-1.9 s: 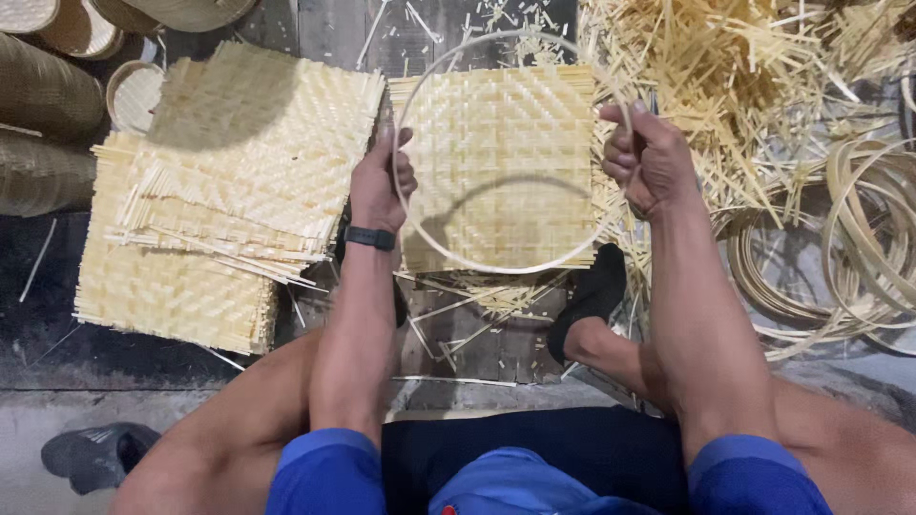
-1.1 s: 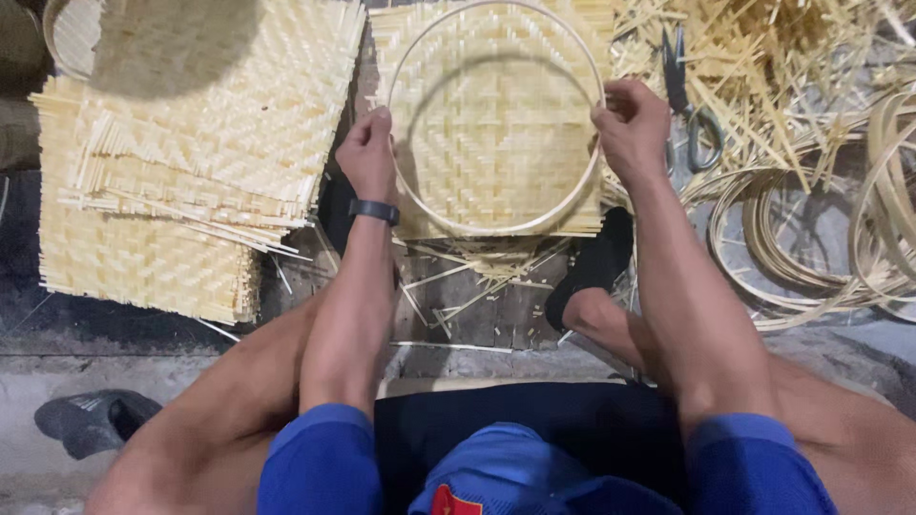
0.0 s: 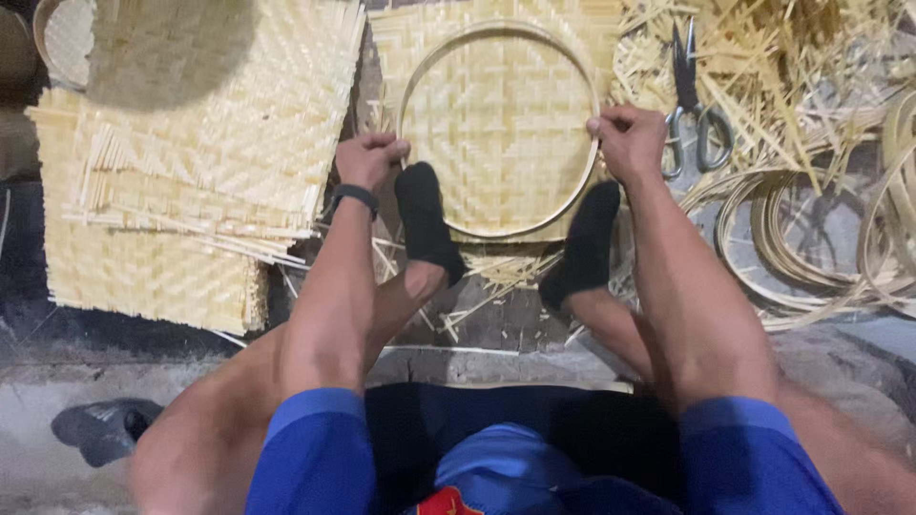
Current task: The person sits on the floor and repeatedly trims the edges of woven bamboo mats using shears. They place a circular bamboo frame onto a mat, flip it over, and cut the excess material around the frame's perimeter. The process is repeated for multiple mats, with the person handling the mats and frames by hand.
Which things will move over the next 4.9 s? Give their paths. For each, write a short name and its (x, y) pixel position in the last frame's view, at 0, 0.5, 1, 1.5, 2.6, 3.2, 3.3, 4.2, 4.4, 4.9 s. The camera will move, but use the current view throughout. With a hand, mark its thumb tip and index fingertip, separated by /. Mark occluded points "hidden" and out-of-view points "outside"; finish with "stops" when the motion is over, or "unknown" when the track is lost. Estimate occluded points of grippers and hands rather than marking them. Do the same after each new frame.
round bamboo hoop: (498, 129) (505, 121) (505, 119) (506, 125) (500, 136) (496, 141) (501, 145) (478, 159) (492, 97) (507, 142)
woven bamboo mat: (498, 124) (503, 125) (502, 132) (503, 145) (495, 154) (494, 147) (498, 148) (475, 160) (482, 104) (500, 149)
left hand: (404, 146)/(394, 138) (461, 47)/(450, 20) (486, 21)/(482, 27) (487, 19)/(473, 41) (407, 77)/(412, 116) (398, 75)/(404, 111) (402, 81)/(403, 115) (374, 139)/(388, 144) (361, 118)/(360, 98) (431, 133)/(396, 116)
right hand: (594, 122)/(600, 115) (464, 216)/(474, 152) (496, 101)/(495, 57) (547, 12)/(555, 12) (419, 42)/(474, 66) (448, 240)/(436, 200) (452, 246)/(439, 209) (572, 130)/(559, 143) (638, 95)/(613, 102) (583, 131)/(606, 103)

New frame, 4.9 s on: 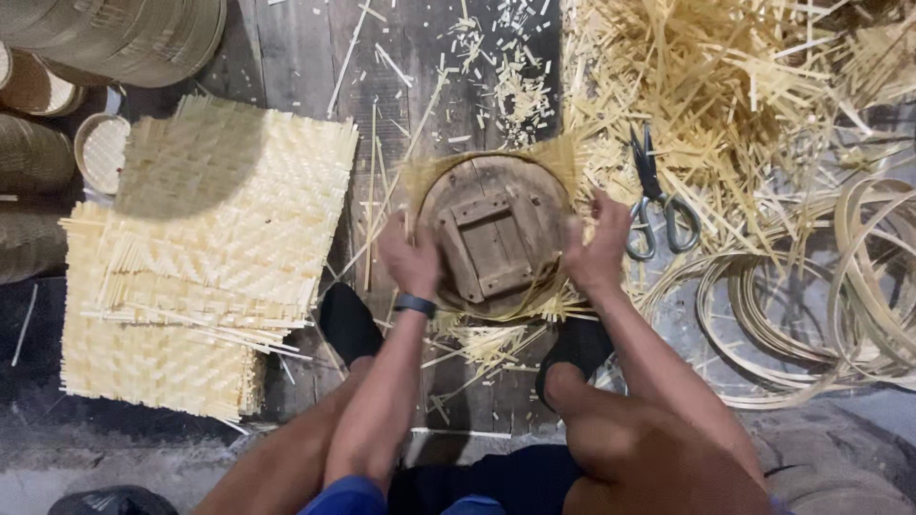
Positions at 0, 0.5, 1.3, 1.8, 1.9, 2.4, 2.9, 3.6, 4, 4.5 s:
round bamboo hoop: (495, 235) (509, 242) (498, 217) (490, 223) (494, 223) (503, 232) (503, 237) (495, 241) stops
woven bamboo mat: (495, 235) (509, 242) (498, 217) (490, 223) (494, 223) (503, 232) (503, 237) (495, 241) stops
large metal shears: (654, 197) (654, 197) (649, 240) (598, 219) (605, 223) (584, 209) (591, 217) (595, 227) (586, 249) (583, 226)
left hand: (427, 229)/(396, 215) (480, 267)/(444, 222) (544, 248)/(500, 204) (547, 229)/(491, 200) (548, 238)/(497, 203) (543, 269)/(515, 215) (522, 293)/(521, 229) (541, 247)/(488, 202) (550, 242)/(494, 196) (546, 260)/(508, 200)
right hand: (563, 223)/(583, 197) (526, 253)/(547, 203) (636, 266)/(647, 257) (612, 239)/(624, 230) (610, 243)/(625, 230) (608, 231)/(621, 220) (613, 226)/(616, 218) (603, 245)/(617, 219) (601, 265)/(618, 255) (600, 247)/(616, 230)

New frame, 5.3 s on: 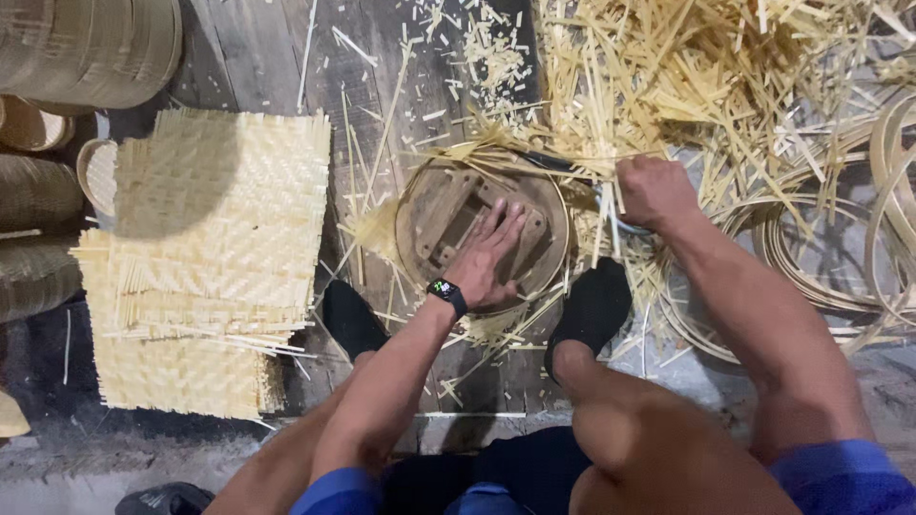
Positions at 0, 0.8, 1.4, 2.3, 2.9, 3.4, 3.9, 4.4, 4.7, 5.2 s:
large metal shears: (587, 175) (584, 179) (566, 166) (577, 167) (585, 167) (591, 155) (718, 96) (699, 116) stops
left hand: (513, 286)/(523, 213) (536, 247)/(489, 203) (519, 284)/(506, 219) (539, 232)/(478, 184) (520, 275)/(505, 200) (502, 286)/(511, 211) (502, 173)/(503, 166) (503, 146)/(496, 135) (456, 153)/(445, 147) (405, 207)/(396, 209)
right hand: (613, 190)/(625, 177) (592, 178)/(608, 166) (594, 181)/(603, 161) (595, 176)/(604, 156) (593, 191)/(603, 172) (635, 160)/(635, 166) (683, 148)/(737, 111) (556, 214)/(568, 217) (621, 184)/(609, 180) (560, 243)/(565, 236)

